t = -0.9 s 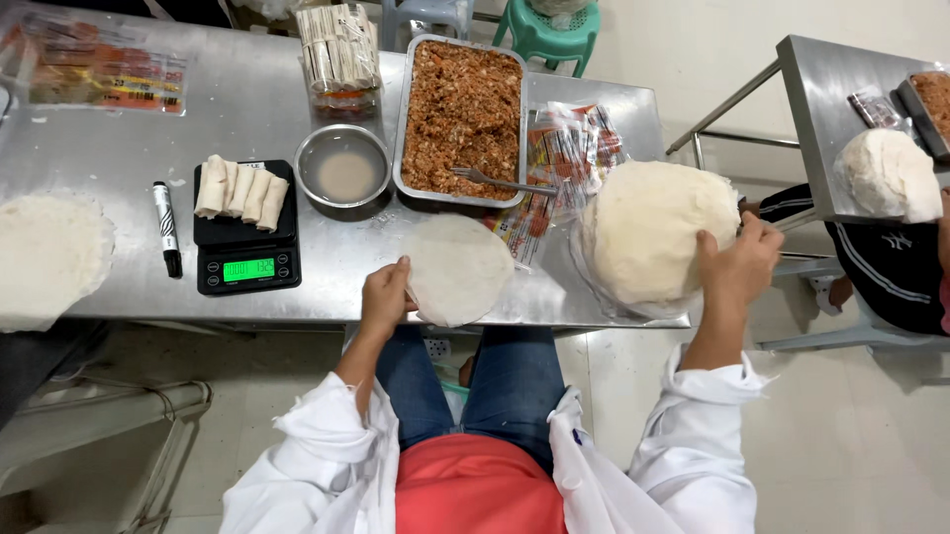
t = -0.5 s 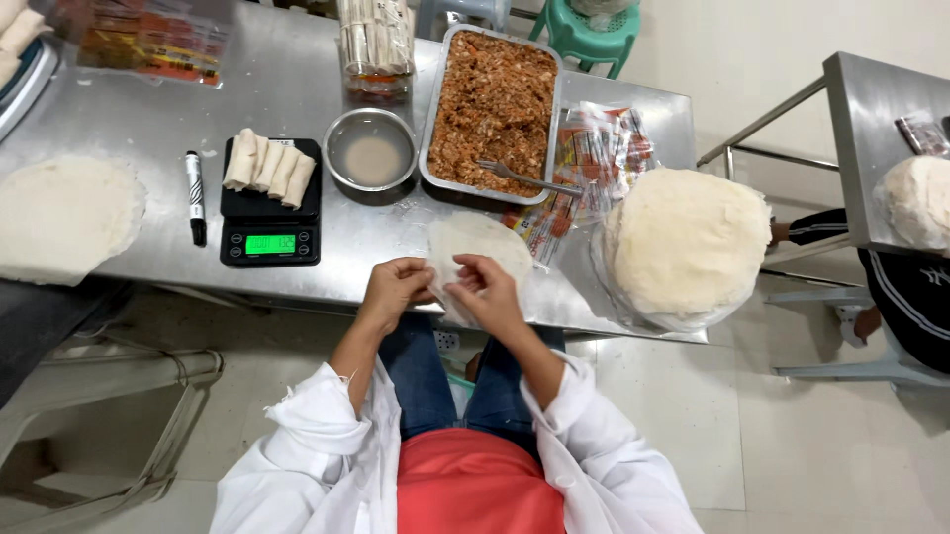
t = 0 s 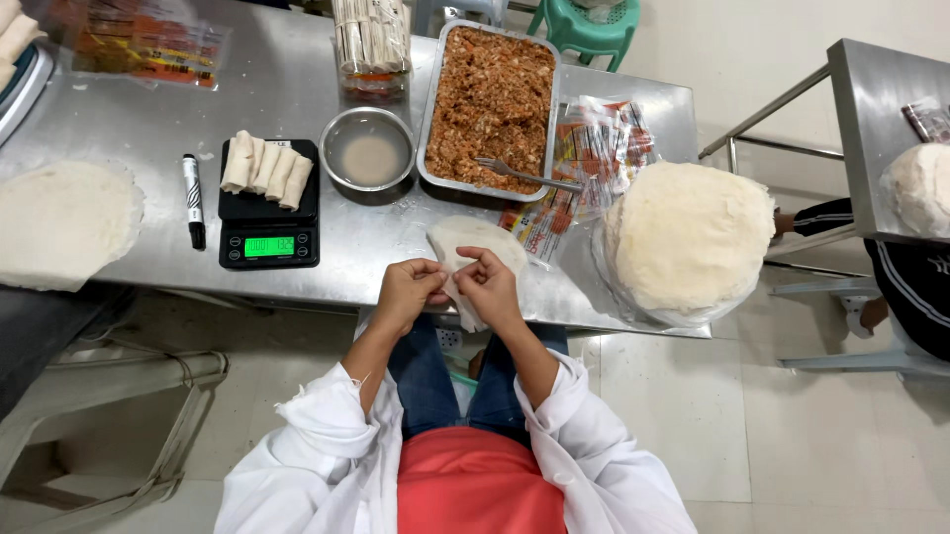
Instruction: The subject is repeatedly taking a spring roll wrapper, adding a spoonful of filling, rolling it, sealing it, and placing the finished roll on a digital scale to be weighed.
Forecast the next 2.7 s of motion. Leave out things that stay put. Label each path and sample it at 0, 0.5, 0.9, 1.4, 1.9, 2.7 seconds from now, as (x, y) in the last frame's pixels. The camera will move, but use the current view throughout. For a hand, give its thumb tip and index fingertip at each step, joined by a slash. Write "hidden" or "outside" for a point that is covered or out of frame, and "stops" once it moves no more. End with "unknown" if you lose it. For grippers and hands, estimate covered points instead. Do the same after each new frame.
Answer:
thin round spring roll wrapper: (475, 267) (480, 270) (474, 271) (474, 280) (474, 280) (450, 264)
left hand: (447, 277)/(447, 269) (437, 280)/(445, 270) (442, 276)/(439, 264) (439, 280)/(447, 267) (449, 250)/(454, 255) (434, 269)/(423, 247)
right hand: (453, 277)/(459, 249) (466, 278)/(474, 256) (477, 277)/(471, 268) (495, 266)/(488, 248) (489, 261)/(502, 253) (644, 241)/(646, 249)

